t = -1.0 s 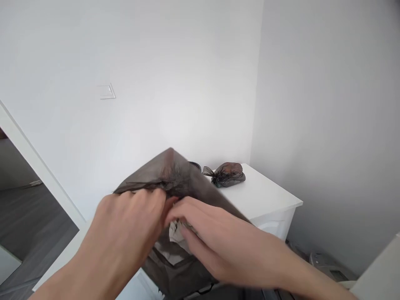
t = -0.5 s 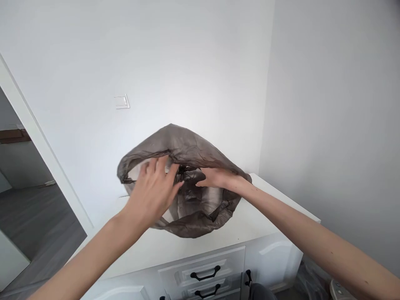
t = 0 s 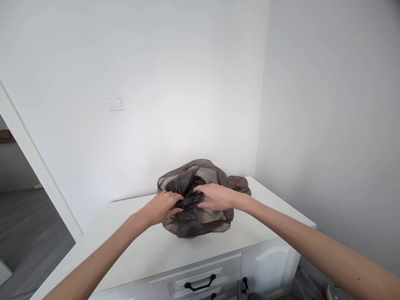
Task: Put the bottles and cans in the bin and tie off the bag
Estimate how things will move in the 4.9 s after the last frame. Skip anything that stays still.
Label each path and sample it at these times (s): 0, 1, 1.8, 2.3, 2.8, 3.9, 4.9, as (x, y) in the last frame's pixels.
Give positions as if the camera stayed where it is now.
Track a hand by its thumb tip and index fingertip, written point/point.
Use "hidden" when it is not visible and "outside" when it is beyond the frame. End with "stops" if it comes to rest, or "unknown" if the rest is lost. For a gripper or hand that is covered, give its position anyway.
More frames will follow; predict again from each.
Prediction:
dark plastic bin liner: (195, 198) (174, 215) (180, 216) (181, 221) (203, 224) (260, 199) (260, 199)
small brown bin: (181, 224) (181, 224) (181, 224) (181, 224) (205, 227) (262, 204) (262, 204)
left hand: (184, 209)/(184, 203) (166, 199)/(166, 190) (161, 218)/(164, 202) (150, 259)/(148, 231) (145, 248)/(144, 236) (150, 250)/(147, 237) (157, 235)/(152, 225)

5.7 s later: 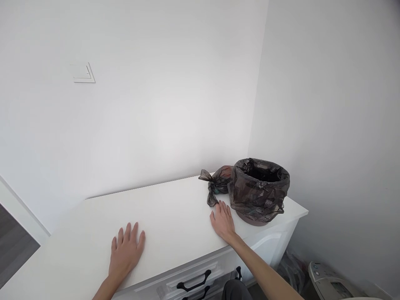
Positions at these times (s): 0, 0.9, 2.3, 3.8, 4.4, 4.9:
dark translucent plastic bag: (218, 182) (218, 182) (205, 177) (208, 186) (195, 199) (184, 203)
left hand: (142, 236)/(136, 225) (143, 234)/(139, 224) (140, 239)/(135, 228) (185, 217)/(188, 207) (178, 219)/(178, 219) (173, 216)/(177, 216)
right hand: (214, 212)/(216, 205) (215, 212)/(217, 205) (209, 197)/(206, 196) (198, 222)/(194, 215) (199, 229)/(196, 217) (205, 214)/(205, 221)

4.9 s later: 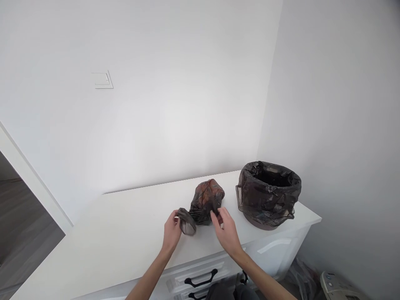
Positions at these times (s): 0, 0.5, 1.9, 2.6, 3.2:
dark translucent plastic bag: (204, 205) (204, 205) (209, 212) (211, 214) (204, 221)
orange soda can: hidden hidden hidden (188, 218) (128, 216)
left hand: (183, 213)/(186, 214) (161, 222)/(150, 212) (207, 209)/(205, 201) (185, 214)/(178, 211) (135, 207)/(123, 209)
right hand: (213, 214)/(214, 220) (223, 221)/(217, 222) unknown

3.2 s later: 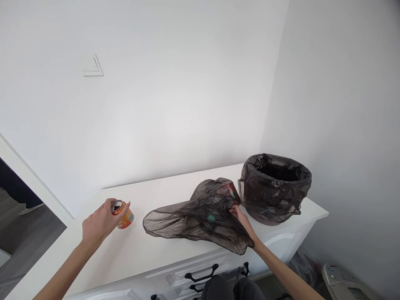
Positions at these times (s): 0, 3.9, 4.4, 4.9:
dark translucent plastic bag: (203, 217) (196, 221) (198, 227) (200, 224)
orange soda can: (122, 214) (131, 208) stops
orange soda can: (231, 192) hidden hidden (125, 224)

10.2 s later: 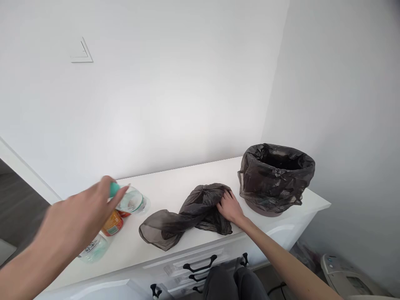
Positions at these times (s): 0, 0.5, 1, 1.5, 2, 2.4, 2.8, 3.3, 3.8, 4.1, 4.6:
dark translucent plastic bag: (191, 215) (192, 219) (190, 223) (191, 230) (191, 225) (195, 195) (188, 228) (190, 227) (188, 227) (190, 226) (194, 219)
clear bottle with teal cap: hidden (132, 204) (124, 202) stops
right hand: (217, 200)/(216, 190) (218, 201)/(217, 190) (215, 208)/(217, 193) (218, 205)/(212, 199) (203, 189)/(203, 185) (236, 146)/(242, 141) (236, 167)/(232, 168) (224, 194)/(224, 195) (220, 217)/(217, 202) (234, 241)/(225, 215) (233, 209)/(234, 214)

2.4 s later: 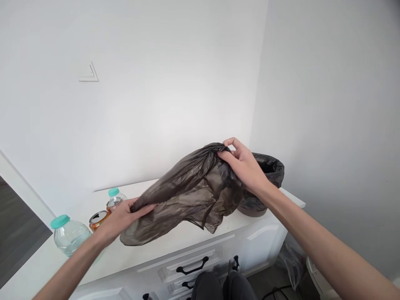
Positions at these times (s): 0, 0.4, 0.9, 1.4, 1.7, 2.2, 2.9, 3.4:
dark translucent plastic bag: (188, 193) (182, 224) (184, 229) (182, 229) (184, 228) (188, 221) (188, 221) (184, 226)
left hand: (157, 205)/(158, 207) (143, 193)/(146, 182) (184, 227)/(181, 214) (165, 225)/(166, 218) (170, 281)/(179, 243) (152, 219)/(157, 219) (175, 207)/(178, 200) (190, 252)/(201, 235)
right hand: (216, 155)/(222, 151) (221, 172)/(219, 173) (214, 197)/(214, 199) (211, 219)/(209, 206) (223, 240)/(215, 216) (223, 211)/(224, 216) (222, 216)/(218, 210) (196, 219)/(195, 220)

